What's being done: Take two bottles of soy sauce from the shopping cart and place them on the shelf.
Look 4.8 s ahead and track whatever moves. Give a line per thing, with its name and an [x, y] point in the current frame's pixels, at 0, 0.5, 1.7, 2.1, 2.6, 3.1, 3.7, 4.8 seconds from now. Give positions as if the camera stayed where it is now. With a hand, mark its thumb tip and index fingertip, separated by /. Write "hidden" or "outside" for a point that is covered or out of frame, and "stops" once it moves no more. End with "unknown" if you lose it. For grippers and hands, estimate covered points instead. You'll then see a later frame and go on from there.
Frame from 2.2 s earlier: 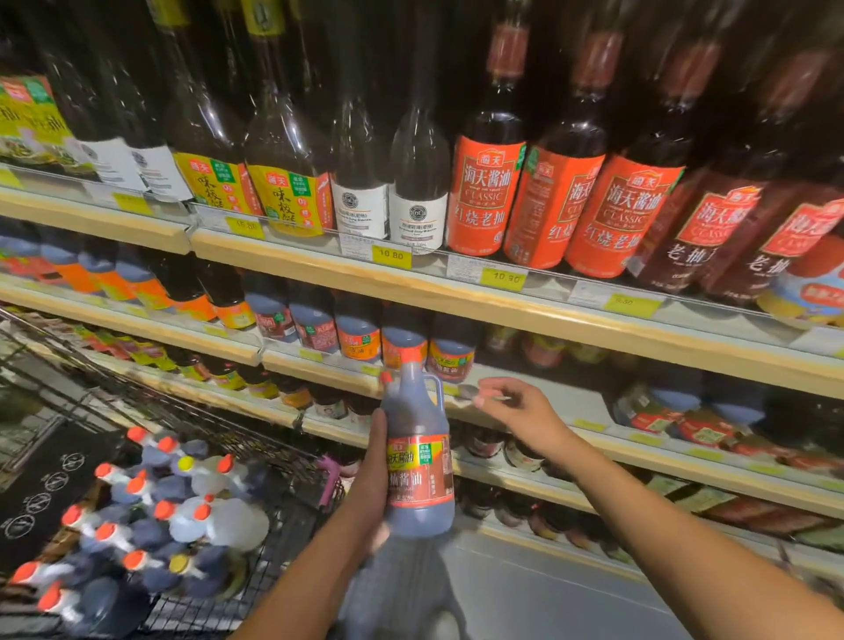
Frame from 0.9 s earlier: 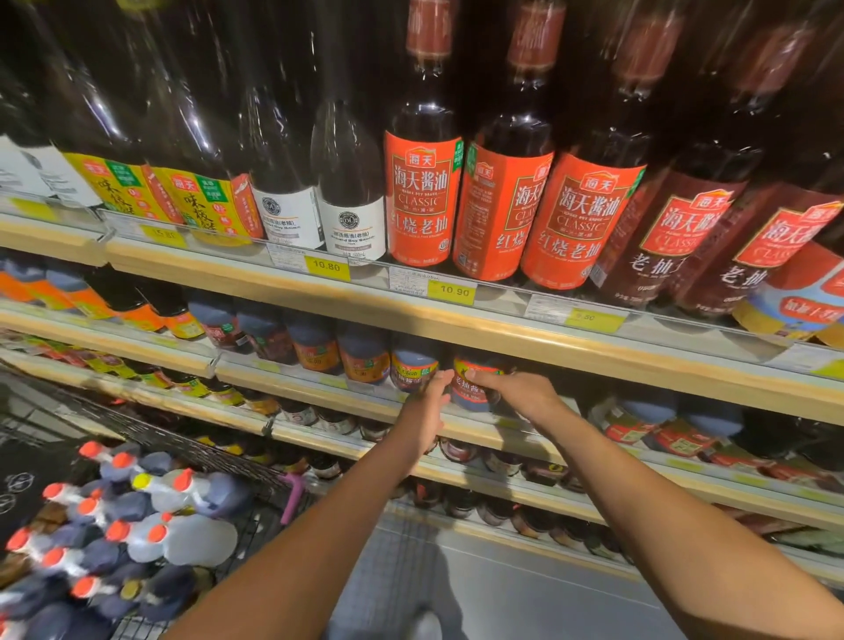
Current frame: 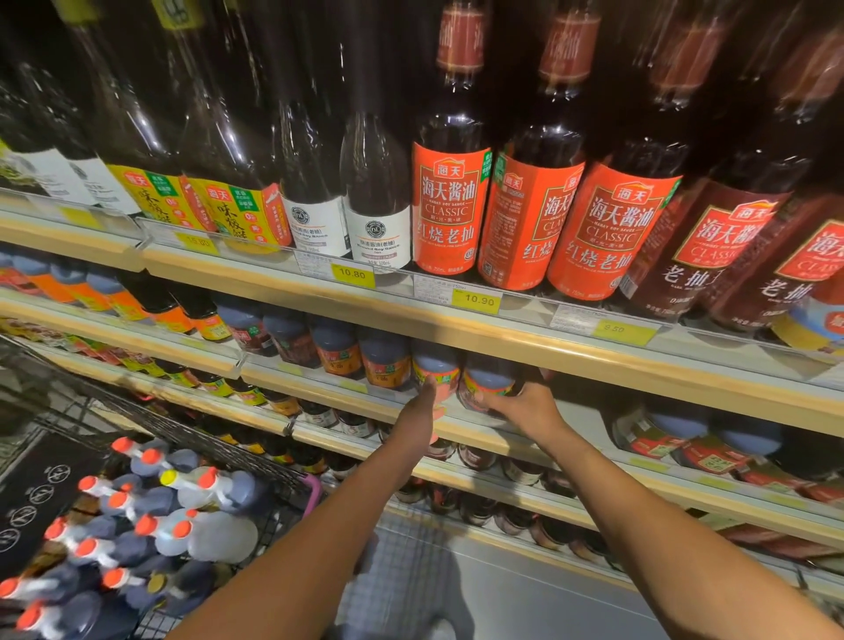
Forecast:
gold-capped soy sauce jug with red and yellow label: [186, 585] [186, 585] [186, 585] [186, 585] [187, 585] [138, 604] [92, 607] [97, 608]
red-capped soy sauce jug with orange-red label: [139, 585] [139, 585] [139, 585] [139, 585] [139, 585] [139, 585] [207, 525] [256, 543]
left hand: [431, 376]/[444, 388] [413, 417]/[420, 413] [135, 570]/[150, 568] [87, 582]/[117, 583] [66, 595]/[96, 591] [61, 593]/[96, 591] [7, 601]/[74, 578] [12, 604]/[78, 585]
right hand: [475, 400]/[485, 389] [454, 438]/[503, 387] [180, 575]/[191, 557] [163, 596]/[167, 591] [140, 606]/[169, 580] [88, 563]/[118, 568] [113, 563]/[98, 568] [197, 577]/[193, 584]

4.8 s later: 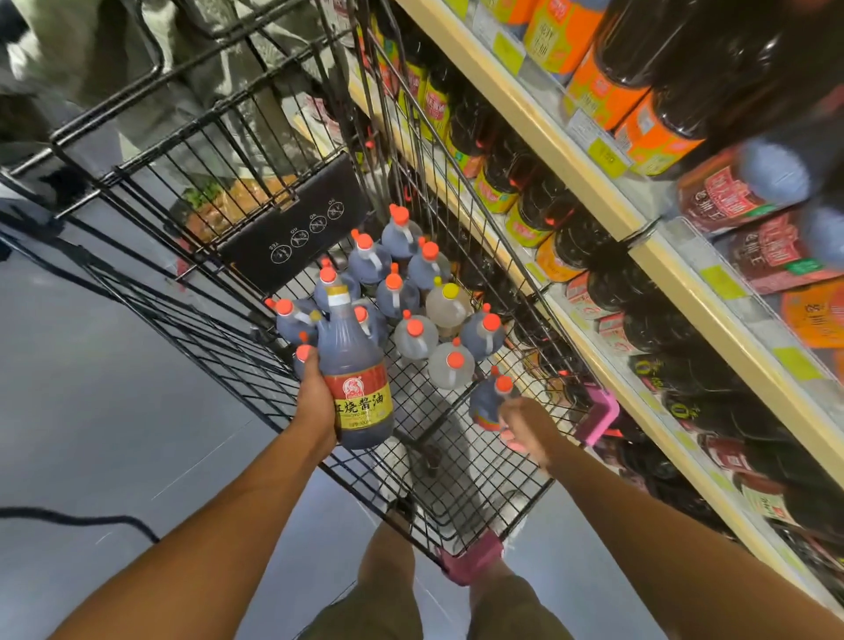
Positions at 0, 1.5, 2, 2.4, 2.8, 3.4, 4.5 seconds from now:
gold-capped soy sauce jug with red and yellow label: [355, 375] [360, 375] [422, 376] [527, 376] [717, 514] outside outside
red-capped soy sauce jug with orange-red label: [493, 401] [517, 372] [554, 379] [639, 389] [825, 545] outside outside
left hand: [316, 346]/[358, 354] [325, 347]/[365, 356] [387, 324]/[430, 350] [514, 305]/[526, 338] [709, 401]/[740, 474] outside outside
right hand: [474, 425]/[477, 435] [499, 386]/[528, 358] [566, 389]/[568, 346] [681, 404]/[642, 372] outside/[827, 520] outside outside

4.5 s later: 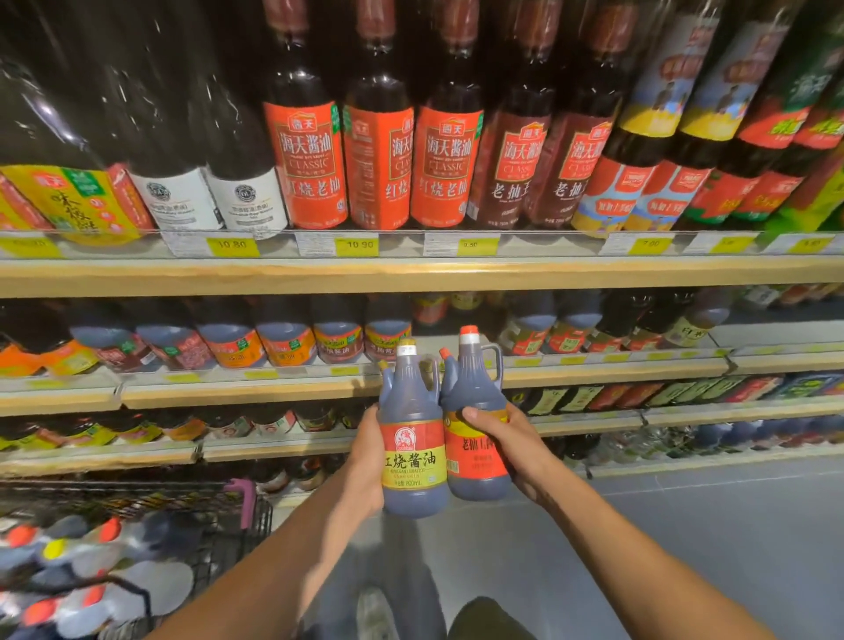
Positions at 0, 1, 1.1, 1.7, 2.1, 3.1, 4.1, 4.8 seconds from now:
gold-capped soy sauce jug with red and yellow label: [413, 437] [381, 430] [379, 431] [369, 442] [392, 426] [482, 373] [484, 328] [479, 327]
red-capped soy sauce jug with orange-red label: [475, 422] [440, 332] [436, 333] stops
left hand: [398, 400]/[420, 423] [355, 391]/[389, 413] [351, 391]/[385, 413] [347, 397]/[377, 417] [373, 375]/[403, 403] [455, 346]/[482, 362] [469, 360]/[468, 321] [468, 361]/[464, 331]
right hand: [463, 415]/[461, 402] [435, 312]/[451, 322] [431, 318]/[450, 326] [426, 333]/[450, 336] [440, 348]/[463, 323] [485, 382]/[489, 370] [485, 346]/[505, 326] [485, 341]/[495, 324]

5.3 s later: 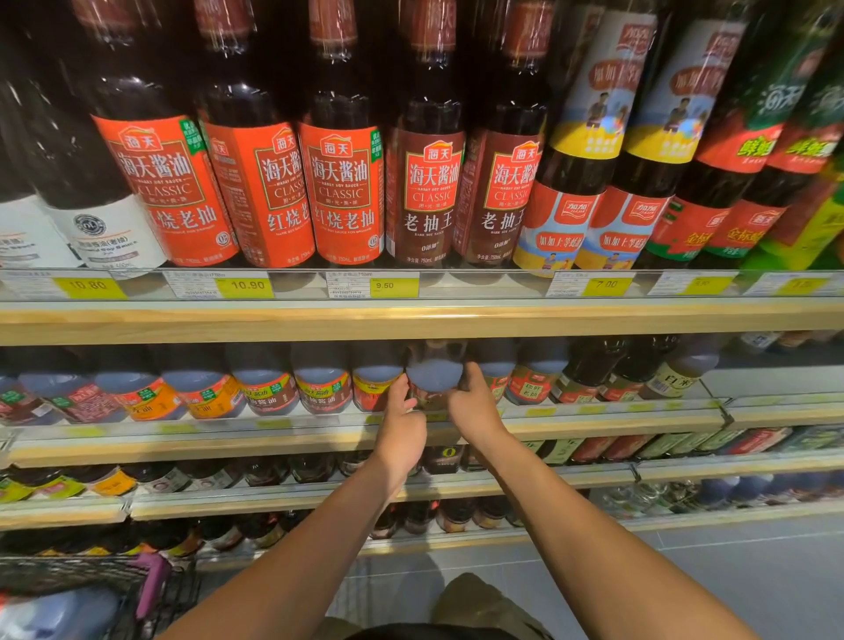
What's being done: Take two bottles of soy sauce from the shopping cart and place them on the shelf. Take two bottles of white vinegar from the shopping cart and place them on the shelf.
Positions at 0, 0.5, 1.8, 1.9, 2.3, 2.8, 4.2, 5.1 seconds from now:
left hand: [416, 422]/[412, 373] [417, 423]/[412, 375] [339, 466]/[337, 425] [323, 489]/[321, 448] outside outside outside outside
right hand: [444, 392]/[444, 369] [453, 398]/[446, 379] [378, 454]/[407, 426] [364, 479]/[390, 447] outside/[286, 591] outside outside outside

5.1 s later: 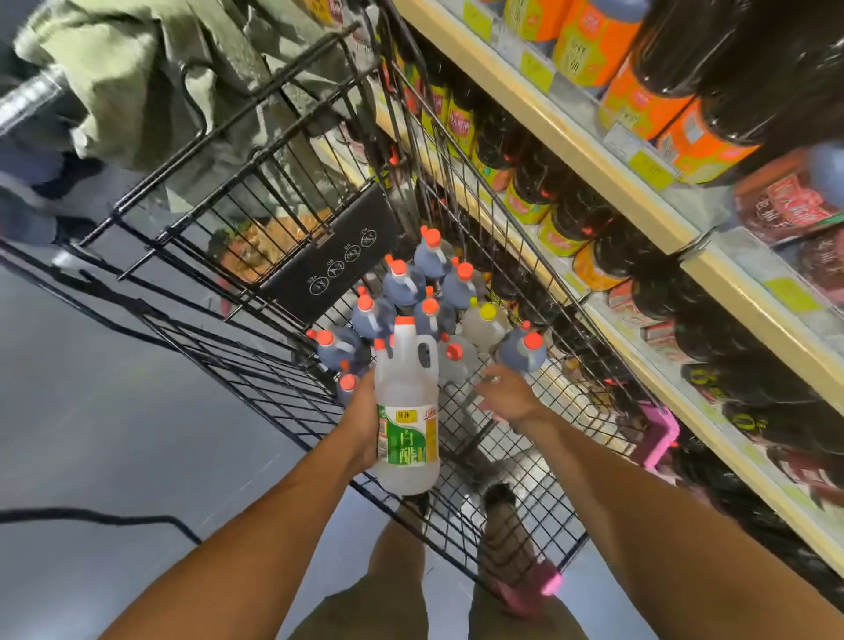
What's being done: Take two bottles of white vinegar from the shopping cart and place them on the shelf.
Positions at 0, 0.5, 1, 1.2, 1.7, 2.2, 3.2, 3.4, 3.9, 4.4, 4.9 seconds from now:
white vinegar jug with green label: [406, 413] [402, 396] [384, 385] [384, 381] [406, 380] [528, 432] outside outside outside outside outside
white vinegar jug with orange and white label: [455, 359] [453, 360] [458, 356] [467, 363] [504, 376] [739, 563] hidden hidden hidden hidden hidden
left hand: [388, 365]/[417, 378] [371, 346]/[406, 360] [340, 332]/[395, 345] [339, 325]/[399, 341] [378, 318]/[434, 345] [602, 413]/[607, 440] outside unknown
right hand: [477, 389]/[477, 387] [439, 374]/[463, 352] [440, 370]/[469, 354] [439, 380]/[470, 356] [497, 376]/[509, 342] [740, 558]/[714, 476] unknown

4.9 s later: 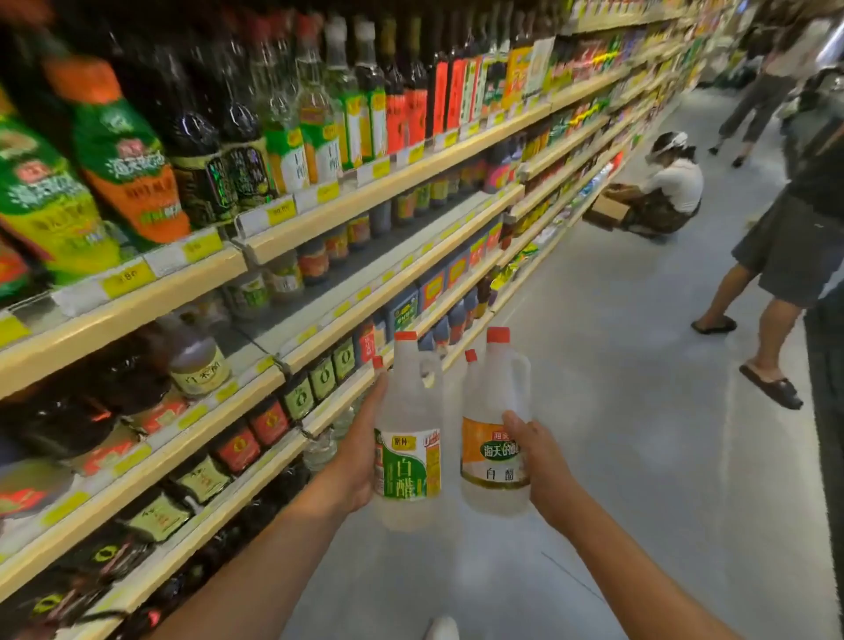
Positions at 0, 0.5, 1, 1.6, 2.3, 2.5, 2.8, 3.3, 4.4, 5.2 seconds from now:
white vinegar jug with green label: [407, 438] [341, 369] [321, 342] [332, 363] [283, 390] [272, 396] [266, 397] [301, 368] [308, 294] [279, 306]
white vinegar jug with orange and white label: [497, 426] [409, 339] [362, 307] [351, 311] [260, 308] [245, 317] [241, 324] [247, 316] stops
left hand: [390, 375]/[423, 389] [311, 320]/[352, 339] [285, 305]/[324, 316] [284, 335]/[315, 334] [228, 372]/[265, 367] [218, 381]/[255, 372] [210, 383]/[251, 373] [254, 343]/[286, 346] [296, 328]/[292, 308] [290, 331]/[269, 305]
right hand: [496, 415]/[491, 419] [408, 325]/[399, 344] [360, 294]/[354, 314] [346, 317]/[332, 316] [245, 304]/[249, 304] [235, 322]/[240, 320] [243, 343]/[249, 338] [299, 314]/[294, 311] [308, 292]/[300, 290] [282, 312]/[281, 306]

